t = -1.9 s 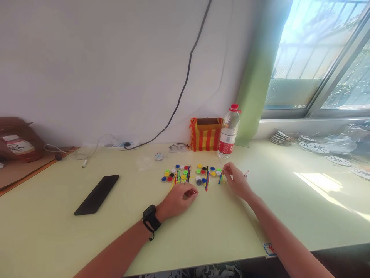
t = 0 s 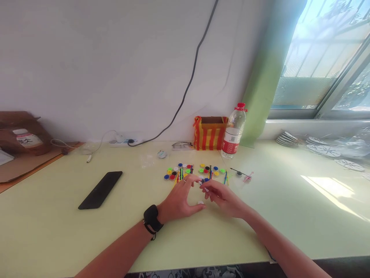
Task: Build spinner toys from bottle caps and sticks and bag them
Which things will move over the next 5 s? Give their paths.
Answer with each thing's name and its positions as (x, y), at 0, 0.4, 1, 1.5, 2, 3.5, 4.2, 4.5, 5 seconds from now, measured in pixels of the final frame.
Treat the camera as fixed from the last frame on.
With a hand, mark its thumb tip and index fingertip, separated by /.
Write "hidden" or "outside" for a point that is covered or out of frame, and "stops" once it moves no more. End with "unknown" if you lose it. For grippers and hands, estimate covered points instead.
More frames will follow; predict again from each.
white plastic stick: (203, 186) (199, 193) (197, 195) (198, 196) (202, 194) (197, 199) (219, 185) (227, 180) (238, 174)
left hand: (204, 208)/(202, 182) (205, 207)/(205, 182) (203, 203)/(201, 198) (203, 203)/(202, 200) (204, 208)/(200, 204) (196, 185)/(197, 186) stops
right hand: (208, 192)/(202, 191) (206, 195)/(205, 196) (205, 198)/(205, 196) (204, 196)/(207, 193) (205, 197)/(205, 196) (203, 202)/(201, 202) (232, 175)/(234, 177) (238, 180)/(240, 183) (241, 177)/(242, 178)

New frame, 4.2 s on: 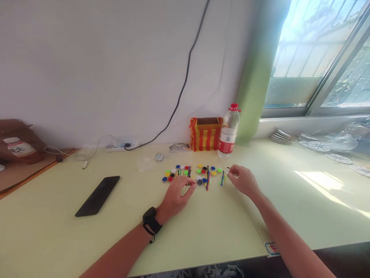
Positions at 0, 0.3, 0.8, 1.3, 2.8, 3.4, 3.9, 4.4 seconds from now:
white plastic stick: (217, 185) (225, 180) (235, 173) (236, 170) hidden hidden hidden hidden
yellow plastic cap: (213, 174) (213, 174) (213, 174) (213, 174) (213, 174) (202, 204) (196, 193) (195, 188)
yellow plastic stick: (225, 179) (225, 179) (225, 179) (225, 179) hidden (227, 176) (219, 164) (208, 179)
left hand: (194, 185)/(195, 187) (195, 186)/(196, 187) (195, 187)/(197, 188) (195, 188)/(198, 187) (201, 200)/(202, 191) (205, 210)/(205, 204) (199, 197)/(202, 194) (202, 194)/(201, 189)
right hand: (230, 174)/(231, 177) (236, 179)/(238, 182) (239, 176)/(239, 177) (240, 174)/(238, 173) (212, 187)/(211, 188) (232, 181)/(227, 177) (224, 172)/(222, 173) (216, 178)/(217, 186)

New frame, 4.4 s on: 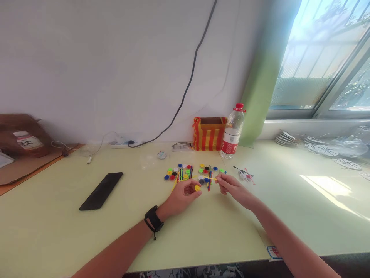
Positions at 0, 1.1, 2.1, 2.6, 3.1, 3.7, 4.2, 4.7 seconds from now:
yellow plastic cap: (197, 188) (200, 191) (199, 190) (200, 192) (201, 194) (202, 188) (202, 189) (204, 194)
yellow plastic stick: (210, 179) (197, 191) (196, 193) (197, 194) (202, 194) (203, 190) (203, 189) (207, 195)
left hand: (204, 193)/(202, 189) (205, 199)/(205, 191) (205, 197)/(205, 189) (204, 197)/(204, 193) (205, 198)/(204, 195) (202, 190)/(201, 187) (203, 192)/(201, 188) (205, 201)/(203, 195)
right hand: (218, 178)/(219, 187) (210, 189)/(205, 189) (204, 196)/(205, 198) (205, 196)/(205, 199) (206, 193)/(206, 196) (210, 186)/(208, 169) (208, 187)/(210, 192) (205, 192)/(211, 200)

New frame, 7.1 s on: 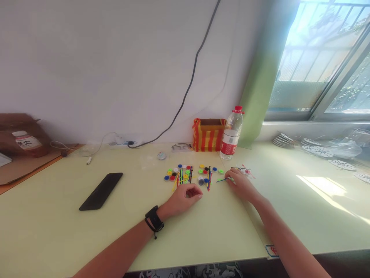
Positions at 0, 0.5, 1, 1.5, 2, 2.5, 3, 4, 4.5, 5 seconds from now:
blue plastic cap: (214, 168) (214, 168) (214, 168) (214, 168) (214, 168) (217, 171) (211, 197) (200, 192) (199, 193) (202, 190)
blue plastic stick: (223, 180) (224, 179) (226, 174) (228, 165) (221, 170) (223, 171) (218, 190) (196, 193) (196, 194) (204, 193)
left hand: (203, 197)/(202, 198) (203, 197)/(202, 198) (203, 197)/(202, 199) (203, 198)/(202, 199) (203, 198)/(202, 199) (202, 198)/(202, 199) (205, 204)/(205, 190) (205, 197)/(205, 193) (205, 199)/(202, 195) (203, 193)/(201, 190)
right hand: (229, 180)/(226, 181) (232, 181)/(229, 181) (233, 178)/(232, 179) (232, 172)/(231, 173) (226, 174)/(224, 175) (229, 174)/(227, 174) (223, 189)/(221, 192) (206, 193)/(207, 195) (206, 193)/(206, 195) (210, 186)/(206, 180)

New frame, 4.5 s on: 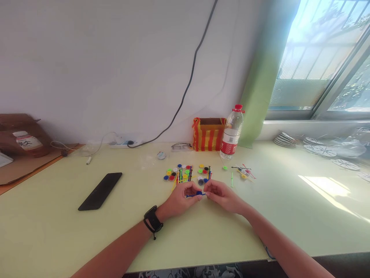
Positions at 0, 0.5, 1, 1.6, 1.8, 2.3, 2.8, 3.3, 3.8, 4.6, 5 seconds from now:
blue plastic cap: (199, 193) (201, 190) (201, 189) (201, 190) (203, 191) (215, 184) hidden hidden hidden hidden hidden
blue plastic stick: (195, 195) (203, 194) (202, 190) (203, 190) (204, 195) (216, 184) hidden hidden hidden hidden hidden
green plastic stick: (232, 179) (232, 179) (232, 179) (232, 179) (232, 179) (232, 179) (232, 179) (233, 181) (234, 182) (228, 166) (228, 169)
left hand: (204, 199)/(202, 195) (203, 193)/(200, 190) (202, 191)/(199, 188) (203, 194)/(200, 189) (203, 196)/(201, 191) (204, 197)/(203, 190) (204, 197)/(203, 196) (205, 198)/(204, 197) stops
right hand: (205, 194)/(205, 195) (210, 186)/(205, 180) (213, 180)/(214, 196) (208, 189)/(208, 187) (204, 194)/(205, 194) (216, 184)/(221, 189) (245, 182)/(249, 186) (238, 179)/(233, 179) (238, 181)/(237, 183) (236, 174)/(234, 173) (234, 174)/(232, 173)

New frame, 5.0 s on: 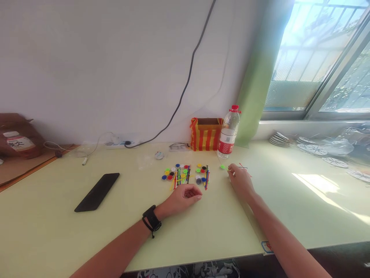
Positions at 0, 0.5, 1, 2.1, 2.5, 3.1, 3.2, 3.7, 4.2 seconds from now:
green plastic cap: (223, 167) (223, 167) (223, 168) (200, 205) (200, 201) stops
green plastic stick: (225, 168) hidden hidden (197, 204) (193, 199) (194, 199) (193, 199) (197, 201) (198, 201)
left hand: (203, 198)/(202, 199) (203, 198)/(202, 199) (203, 199)/(202, 199) (206, 212)/(202, 203) (203, 208)/(206, 196) (203, 206)/(200, 202) (203, 205)/(200, 201) (203, 208)/(200, 206) (195, 189)/(196, 190)
right hand: (231, 174)/(229, 173) (229, 176)/(228, 178) (227, 174)/(221, 172) (204, 205)/(201, 205) (205, 201)/(203, 201) (205, 201)/(204, 202) (205, 201)/(204, 202) (206, 202)/(205, 204) (209, 192)/(208, 183)

